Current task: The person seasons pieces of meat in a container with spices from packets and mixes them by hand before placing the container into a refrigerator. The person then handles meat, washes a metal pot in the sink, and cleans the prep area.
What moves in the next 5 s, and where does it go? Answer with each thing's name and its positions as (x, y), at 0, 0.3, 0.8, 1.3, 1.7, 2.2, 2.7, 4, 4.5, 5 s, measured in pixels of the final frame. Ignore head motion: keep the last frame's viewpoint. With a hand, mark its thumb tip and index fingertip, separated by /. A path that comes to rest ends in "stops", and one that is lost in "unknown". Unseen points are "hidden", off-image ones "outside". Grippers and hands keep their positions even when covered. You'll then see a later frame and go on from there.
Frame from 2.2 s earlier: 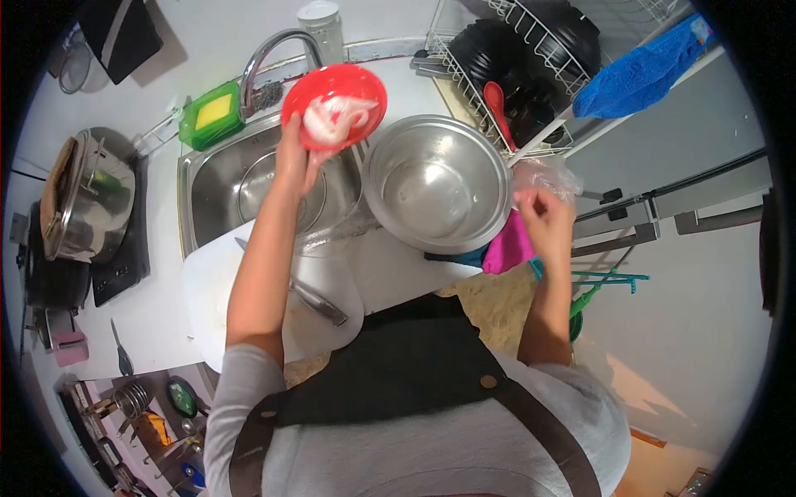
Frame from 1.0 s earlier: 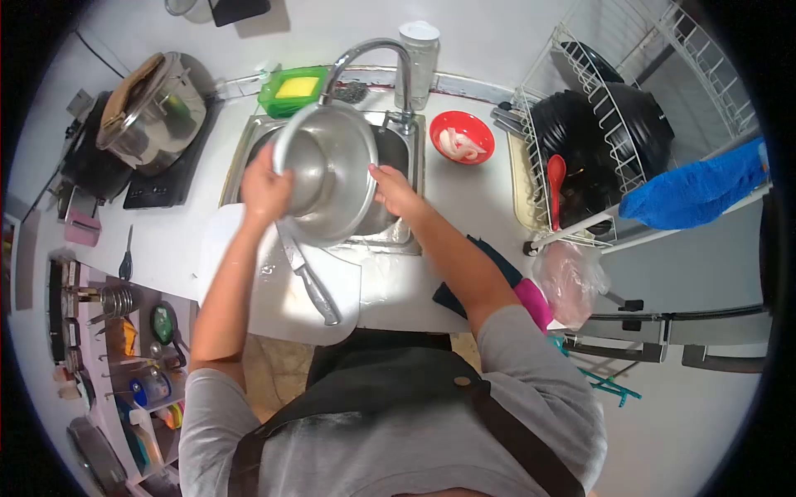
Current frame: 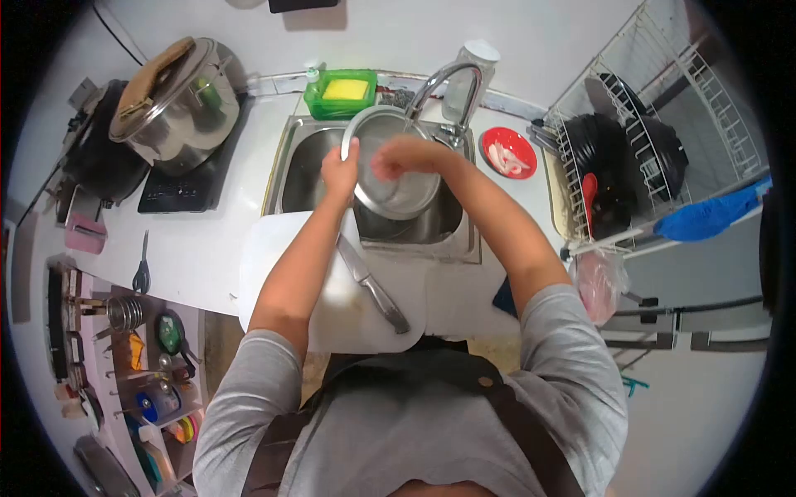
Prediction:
wide aluminium pot: (392, 163) (398, 167) (382, 169) (384, 165) (392, 164) (397, 165) (382, 147) (407, 155) (378, 130) (353, 106)
left hand: (356, 144)/(352, 151) (345, 135)/(358, 148) (353, 138)/(354, 157) (356, 136)/(357, 156) (365, 137)/(361, 161) (371, 136)/(368, 160) (398, 171)/(375, 179) (346, 123)/(363, 136) (371, 122)/(355, 142) (346, 146)/(327, 147)
right hand: (380, 150)/(376, 156) (375, 143)/(374, 146) (362, 146)/(356, 153) (372, 144)/(371, 145) (383, 135)/(382, 137) (402, 136)/(398, 139) (414, 161)/(417, 168) (385, 187)/(388, 186) (438, 143)/(438, 126) (415, 155)/(424, 129)

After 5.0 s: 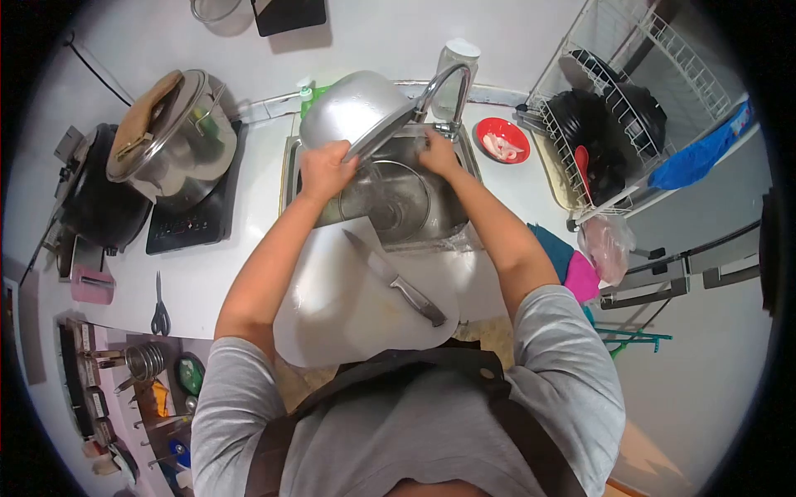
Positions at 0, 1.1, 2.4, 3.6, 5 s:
wide aluminium pot: (356, 117) (387, 185) (427, 182) (399, 193) (521, 195)
left hand: (360, 154)/(343, 157) (358, 219)/(352, 224) (397, 220)/(392, 224) (374, 232)/(372, 235) (483, 202)/(478, 192)
right hand: (417, 156)/(421, 131) (437, 206)/(444, 180) (474, 208)/(484, 178) (466, 220)/(465, 213) (551, 304)/(551, 299)

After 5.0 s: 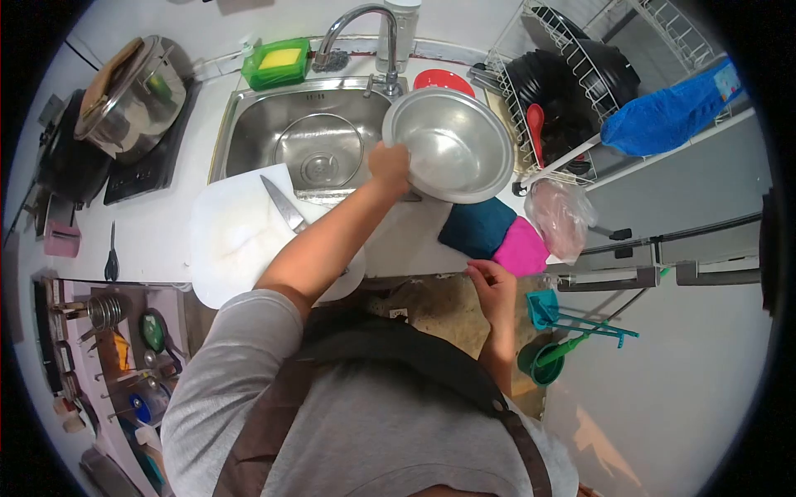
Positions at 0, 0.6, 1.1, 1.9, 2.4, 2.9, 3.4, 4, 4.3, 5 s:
wide aluminium pot: (449, 145) (467, 150) stops
white cutting board: (267, 239) (267, 239) (253, 235) (282, 197) (272, 236) (247, 236) (266, 238) (267, 246) stops
steel kitchen knife: (289, 209) (289, 209) (285, 219) (317, 175) (308, 202) (277, 227) (279, 229) (282, 236) stops
left hand: (403, 150)/(401, 140) (259, 222)/(263, 216) (193, 275)/(202, 272) (205, 188)/(217, 187) (216, 274)/(222, 261) (190, 275)/(188, 289) (223, 237)/(205, 214) (222, 243)/(205, 220) stops
right hand: (471, 268)/(472, 262) (375, 228)/(375, 216) (307, 242)/(315, 226) (334, 188)/(343, 184) (320, 230)/(331, 215) (287, 254)/(295, 238) (295, 260)/(300, 234) (293, 255)/(299, 242) (312, 220)/(314, 215) (323, 224)/(322, 220)

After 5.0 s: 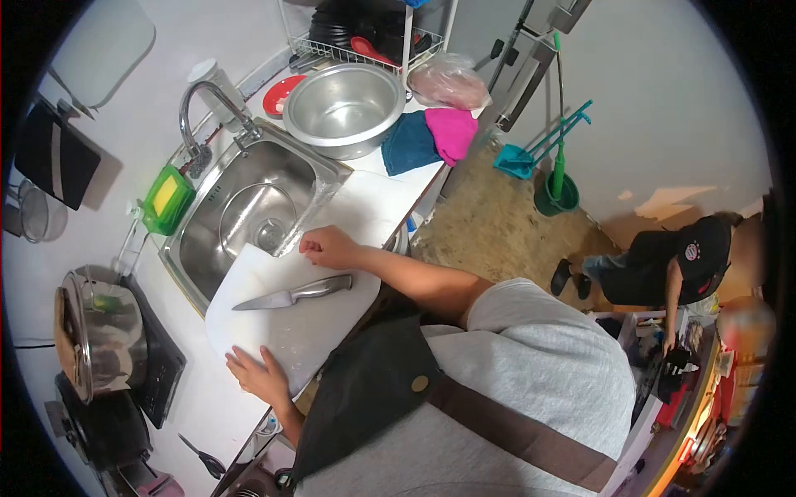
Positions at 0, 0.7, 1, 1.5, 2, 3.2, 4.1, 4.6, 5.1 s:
pink cloth: (451, 134) (451, 134) (451, 134) (448, 121) (445, 134) (433, 126) stops
left hand: (260, 351)/(232, 349) (261, 350)/(233, 349) (261, 349)/(232, 348) (259, 348)/(230, 348) (258, 347)/(230, 347) (254, 349)/(233, 347) (302, 301)/(291, 319) (491, 317)/(492, 314) (495, 345)/(491, 342)
right hand: (309, 252)/(306, 252) (309, 254)/(307, 253) (312, 255)/(310, 255) (428, 144)/(429, 142) (440, 102)/(441, 108) (376, 211)/(382, 211) (482, 328)/(482, 328) (605, 444)/(605, 442) (619, 468)/(618, 466)

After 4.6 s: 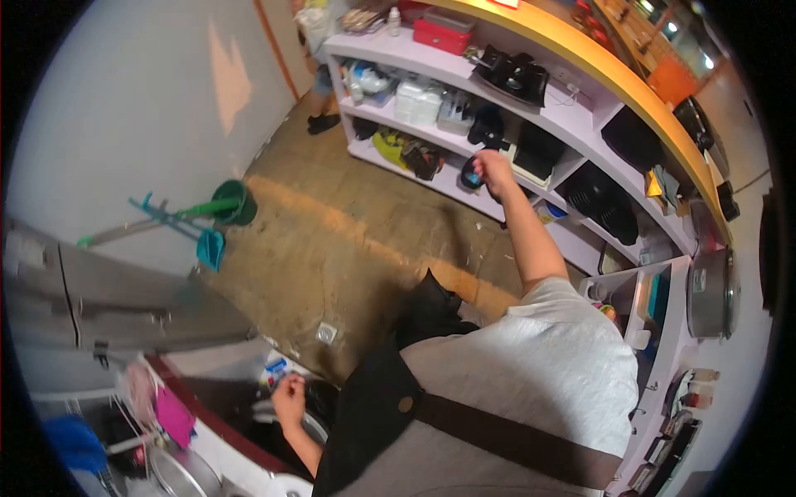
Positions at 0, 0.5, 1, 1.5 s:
black square tray with cups: (511, 75) (509, 66) (515, 82) (426, 94)
left hand: (300, 382)/(299, 378) (349, 333)/(348, 336) (340, 276)/(344, 278) (356, 274)/(355, 273)
right hand: (477, 154)/(474, 154) (522, 99)/(520, 100) (532, 129)/(531, 132) (486, 122)/(491, 127)

